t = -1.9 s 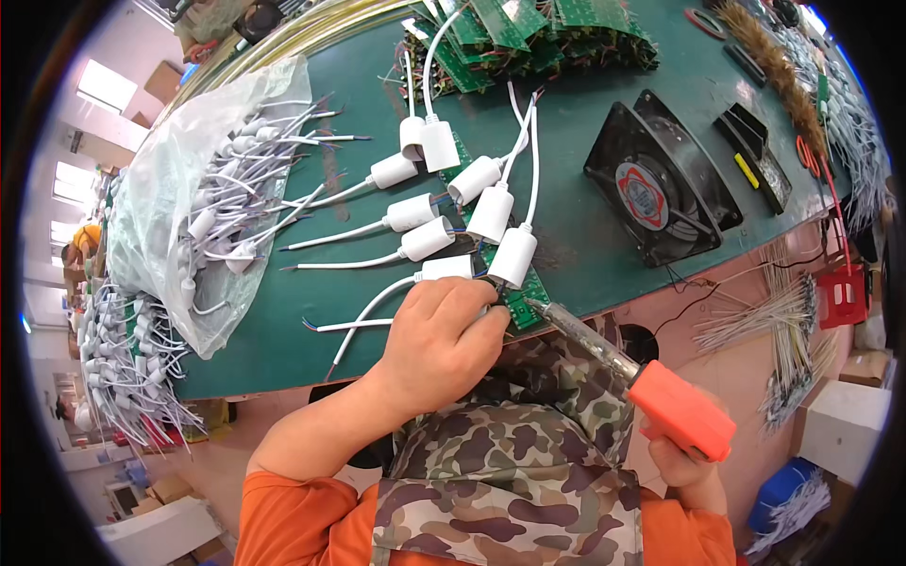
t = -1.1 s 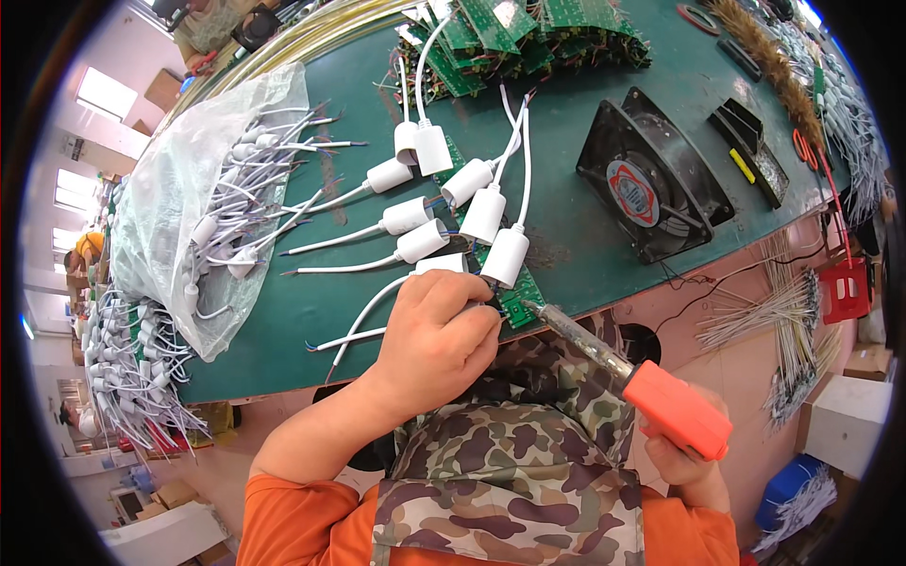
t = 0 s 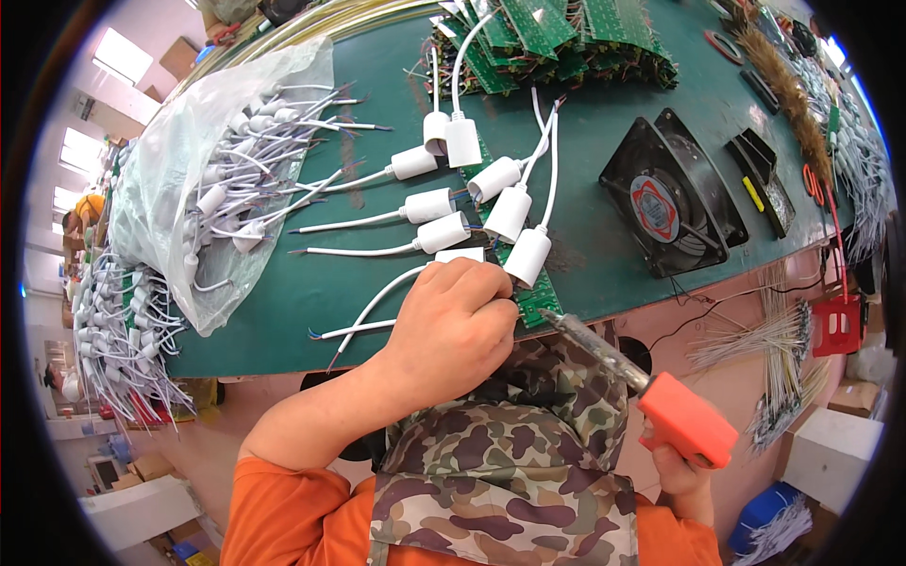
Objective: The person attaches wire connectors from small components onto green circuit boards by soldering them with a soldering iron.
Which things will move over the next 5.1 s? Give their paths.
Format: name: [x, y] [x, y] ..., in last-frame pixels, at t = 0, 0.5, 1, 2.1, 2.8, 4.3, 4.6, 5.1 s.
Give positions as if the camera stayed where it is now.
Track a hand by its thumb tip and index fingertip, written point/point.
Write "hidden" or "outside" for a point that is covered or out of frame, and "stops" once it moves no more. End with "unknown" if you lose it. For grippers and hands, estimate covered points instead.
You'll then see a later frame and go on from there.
orange soldering gun: [661, 399] [676, 392] [747, 361] [789, 346] [762, 369] [752, 349] [724, 337] [709, 341]
green circuit board with many white sockets: [503, 238] [503, 238] [514, 208] [132, 299] [126, 306] stops
white socket with cable: [467, 300] [470, 296] [496, 293] hidden hidden hidden hidden hidden
translucent plastic bag of sockets: [215, 184] [215, 184] [215, 184] [215, 184] [215, 184] [190, 185] [210, 180] [205, 182]
left hand: [499, 322]/[504, 317] [506, 324]/[510, 315] [497, 223]/[545, 185] [143, 325]/[124, 320] [398, 34]/outside [189, 147]/[162, 133] [227, 131]/[224, 129] [262, 140]/[254, 152]
right hand: [640, 452]/[658, 409] [661, 440]/[664, 427] [723, 425]/[759, 377] [743, 482]/[775, 423] [740, 416]/[749, 379] [720, 407]/[752, 357] [721, 384]/[747, 342] [698, 388]/[708, 345]

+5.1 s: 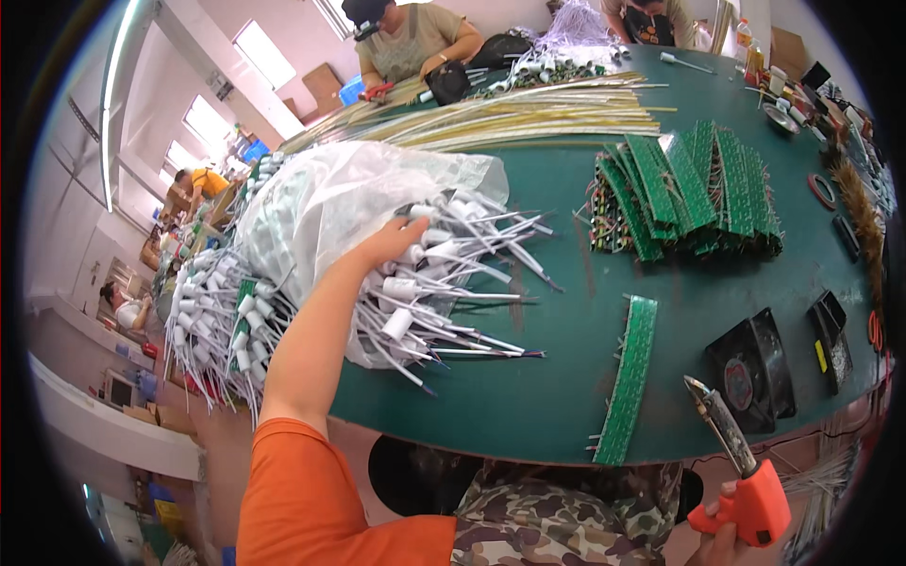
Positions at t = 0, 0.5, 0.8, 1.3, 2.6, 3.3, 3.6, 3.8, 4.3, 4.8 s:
orange soldering gun: [753, 484] [740, 500] [737, 514] [729, 519] [712, 521] [693, 499] [713, 474] [697, 431] [677, 401] [671, 396]
green circuit board strip: [627, 379] [627, 379] [627, 379] [627, 379] [634, 385] [600, 411] [615, 409] stops
white socket with cable: [398, 324] [411, 318] [378, 233] [543, 400] hidden hidden [538, 309] [553, 325] [563, 333] [566, 335]
left hand: [428, 226]/[412, 228] [422, 337]/[411, 312] [388, 268]/[377, 231] [545, 424]/[577, 406] [615, 390]/[623, 384] [599, 396]/[612, 398] [566, 323]/[572, 317] [573, 334]/[580, 328] [576, 338]/[584, 329] [575, 341]/[583, 331]
right hand: [733, 521]/[752, 487] [717, 545]/[732, 504] [709, 561]/[719, 521] outside/[715, 522] [678, 559]/[685, 537] [667, 539]/[708, 499] [683, 521]/[694, 494] [670, 486]/[682, 461] [659, 463]/[684, 414] [658, 455]/[682, 405]

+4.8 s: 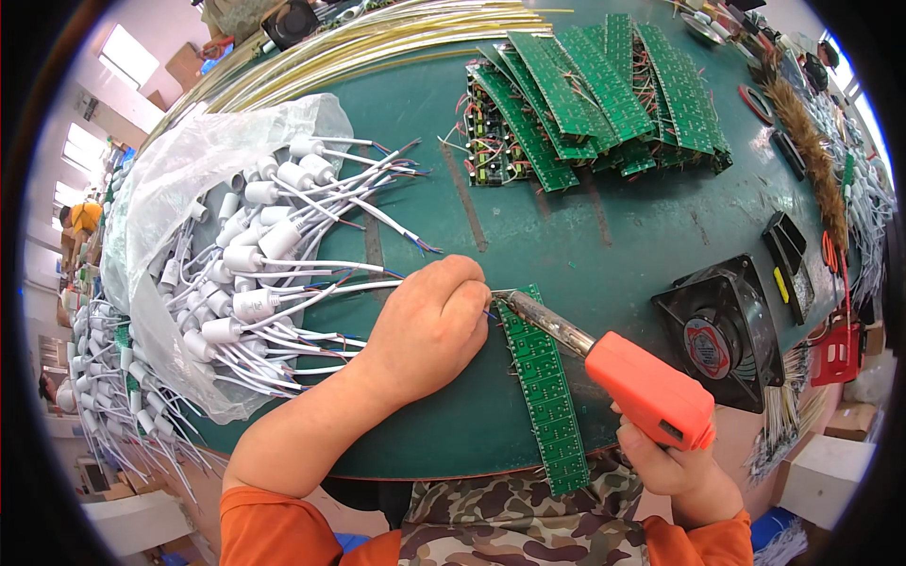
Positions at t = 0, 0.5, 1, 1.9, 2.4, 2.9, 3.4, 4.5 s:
orange soldering gun: [616, 366] [637, 370] [618, 367] [637, 377] [636, 377] [625, 371] [619, 373] [687, 402]
left hand: [472, 313]/[479, 301] [474, 312]/[481, 301] [474, 313]/[482, 302] [472, 311]/[479, 300] [478, 315]/[481, 305] [480, 310]/[481, 301] [479, 310]/[483, 302] [445, 316]/[466, 277]
right hand: [613, 441]/[633, 377] [626, 443]/[646, 387] [616, 438]/[636, 376] [624, 451]/[640, 406] [627, 448]/[647, 396] [621, 439]/[645, 377] [620, 436]/[641, 379] [666, 465]/[680, 423]

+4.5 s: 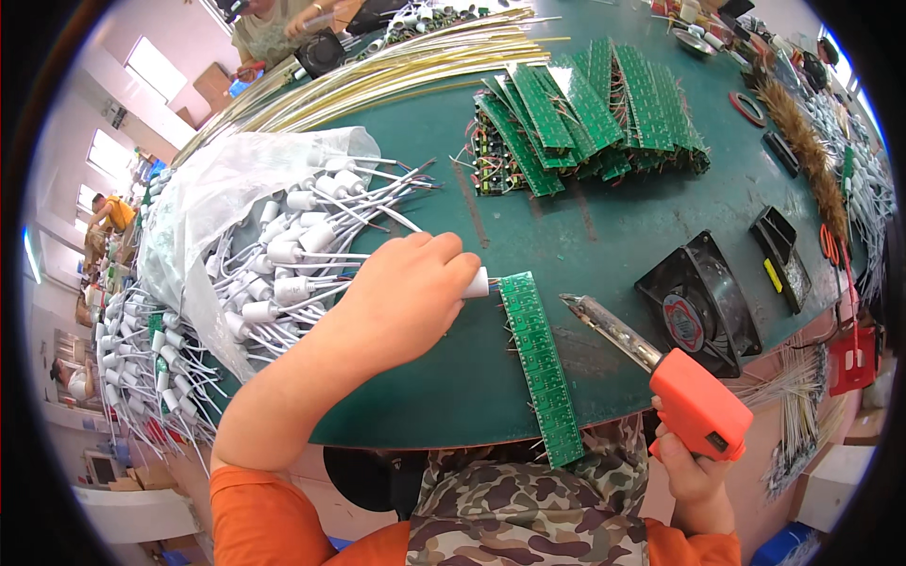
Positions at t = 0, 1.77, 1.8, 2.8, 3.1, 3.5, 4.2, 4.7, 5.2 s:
orange soldering gun: [675, 382] [671, 398] [669, 398] [637, 373] [623, 370] [613, 366] [626, 368] [620, 371] [612, 375]
white socket with cable: [473, 283] [481, 259] stops
white socket with cable: hidden [453, 318] [455, 317] [474, 301] [477, 302] [476, 302] stops
left hand: [452, 299]/[469, 266] [456, 332]/[465, 298] [462, 332]/[470, 300] [482, 311]/[486, 304] [485, 314]/[491, 306] [482, 313]/[489, 307] [485, 314]/[491, 307] [482, 318]/[492, 308] [484, 324]/[495, 313]
right hand: [658, 444]/[670, 404] [656, 458]/[667, 418] [653, 460]/[662, 421] [624, 439]/[639, 393] [616, 434]/[631, 385] [613, 427]/[631, 369] [621, 430]/[635, 376] [619, 428]/[636, 373] [614, 426]/[632, 369]

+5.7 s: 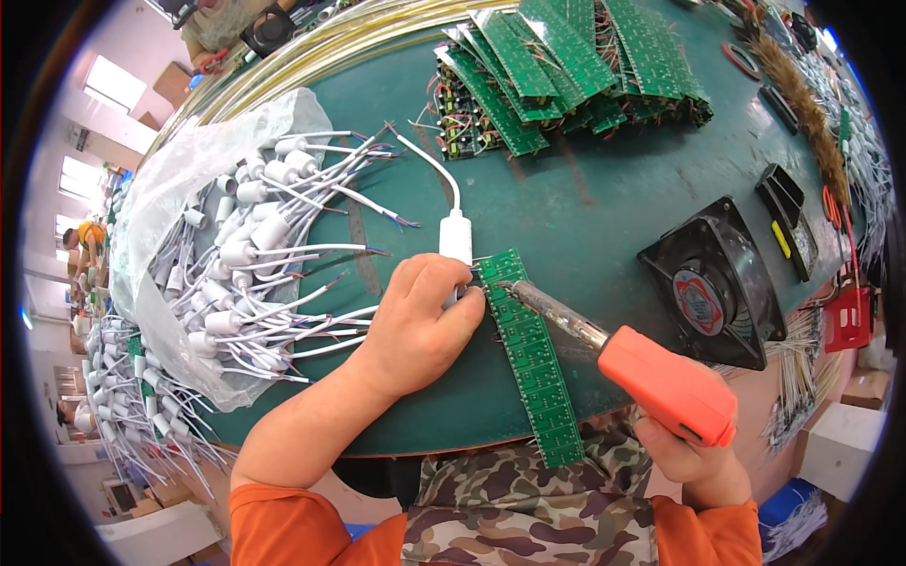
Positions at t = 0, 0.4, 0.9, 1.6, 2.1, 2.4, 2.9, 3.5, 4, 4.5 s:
orange soldering gun: [627, 362] [660, 376] [689, 379] [715, 350] [705, 371] [709, 380] [682, 398] [669, 394] [804, 446] [821, 439]
white socket with cable: [453, 296] [445, 302] [473, 283] [490, 241] stops
white socket with cable: hidden hidden hidden hidden [247, 237] [82, 254] [452, 303] [468, 311] hidden [671, 190]
left hand: [464, 307]/[477, 294] [442, 322]/[448, 279] [444, 293]/[455, 274] [400, 268]/[391, 215] [239, 263]/[232, 235] unknown
right hand: [630, 422]/[654, 359] [654, 441]/[677, 384] [677, 442]/[690, 413] [711, 408]/[725, 370] [695, 428]/[709, 392] [693, 441]/[699, 415] [667, 459]/[680, 433] [654, 454]/[677, 412] [738, 483]/[773, 443] [788, 475]/[817, 435]

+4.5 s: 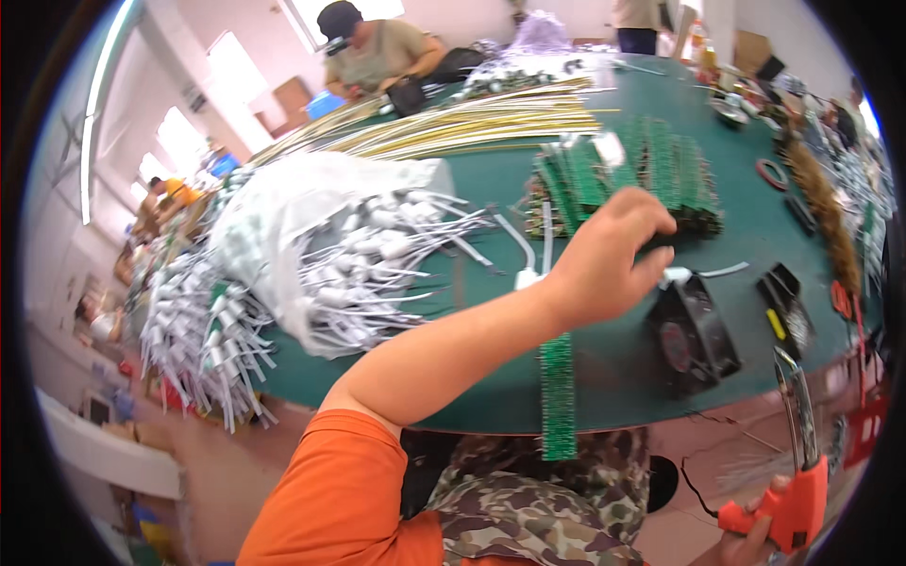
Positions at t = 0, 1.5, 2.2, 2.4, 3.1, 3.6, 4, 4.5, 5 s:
orange soldering gun: [803, 481] [734, 468] [694, 454] [678, 448] [642, 414] [618, 406] [615, 407] [635, 410] [633, 408]
white socket with cable: hidden [278, 188] [508, 337] [509, 338] [512, 329] stops
left hand: [664, 263]/[666, 228] [279, 188]/[247, 151] [518, 347]/[526, 321] [515, 345]/[522, 329] [521, 344]/[529, 334] stops
right hand: [767, 517]/[800, 481] [700, 516]/[720, 472] [665, 491]/[670, 479] [650, 490]/[656, 478] [627, 465]/[641, 431] [612, 451]/[630, 405] [611, 450]/[624, 416] [621, 461]/[639, 417] [620, 459]/[642, 409]

